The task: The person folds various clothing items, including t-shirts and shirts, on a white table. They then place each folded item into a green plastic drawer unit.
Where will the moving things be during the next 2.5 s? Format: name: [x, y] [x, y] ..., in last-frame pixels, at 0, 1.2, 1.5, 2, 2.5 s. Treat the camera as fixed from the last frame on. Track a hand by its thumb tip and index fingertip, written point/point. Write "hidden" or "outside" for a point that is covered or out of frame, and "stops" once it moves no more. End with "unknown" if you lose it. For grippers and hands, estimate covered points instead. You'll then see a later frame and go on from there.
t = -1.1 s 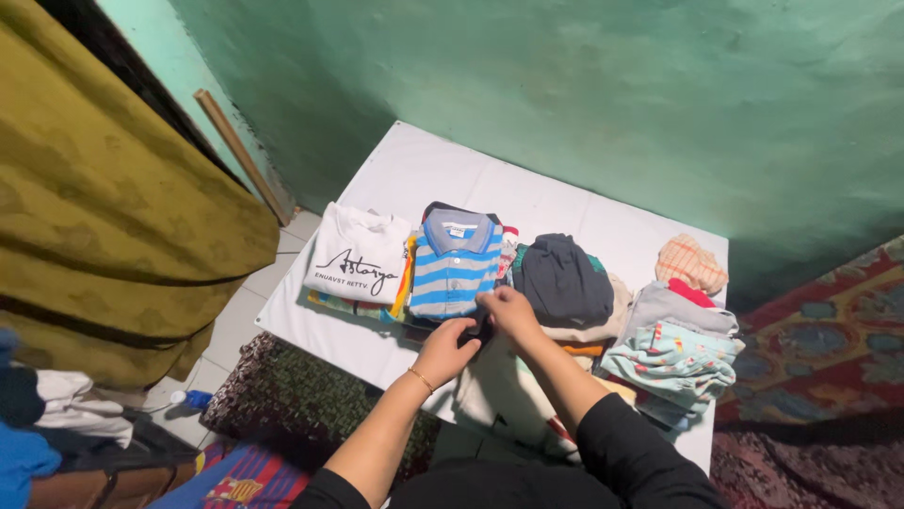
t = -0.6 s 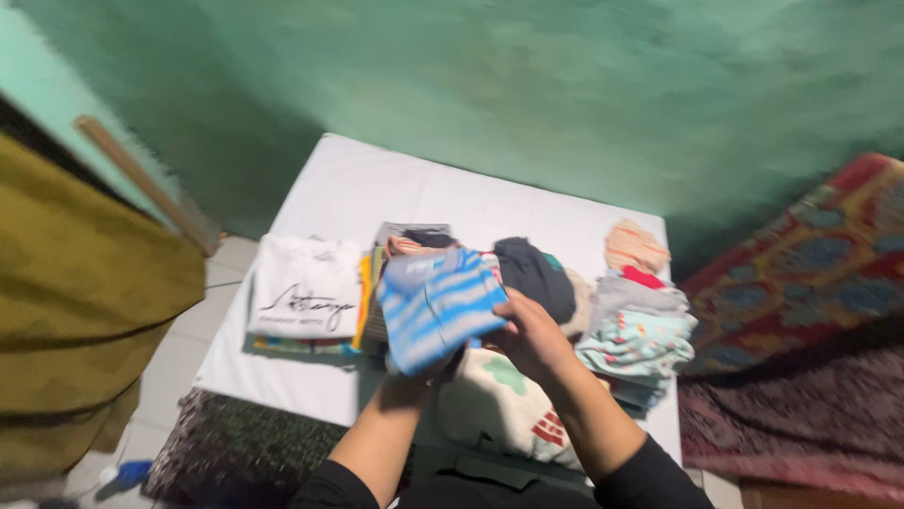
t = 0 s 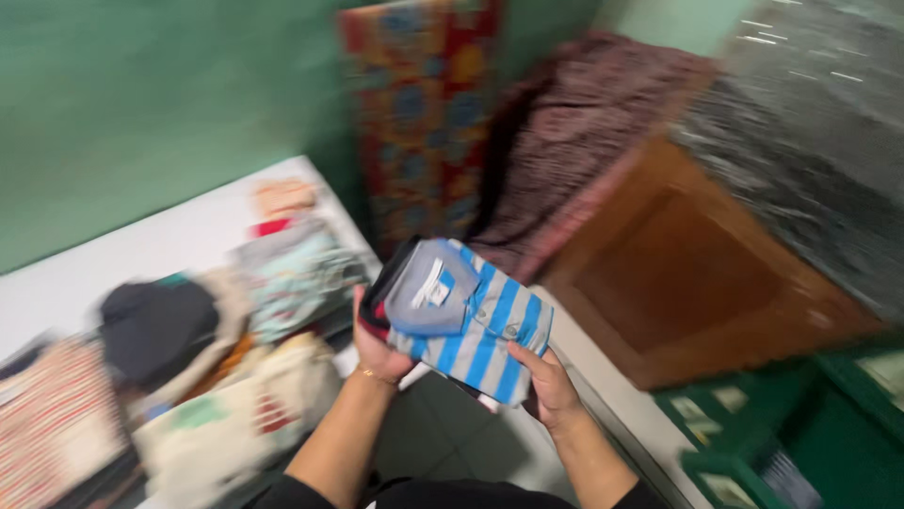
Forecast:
stack of folded shirts topped by a blue striped polo: [463, 320] [828, 394] [852, 413] [859, 381] outside
left hand: [361, 286]/[417, 270] [786, 368]/[780, 350] [799, 382]/[787, 365] [828, 390]/[828, 363] [770, 393]/[778, 368]
right hand: [513, 348]/[503, 325] [860, 437]/[862, 426] [881, 444]/[886, 436] [850, 404]/[866, 392] [819, 380]/[843, 348]

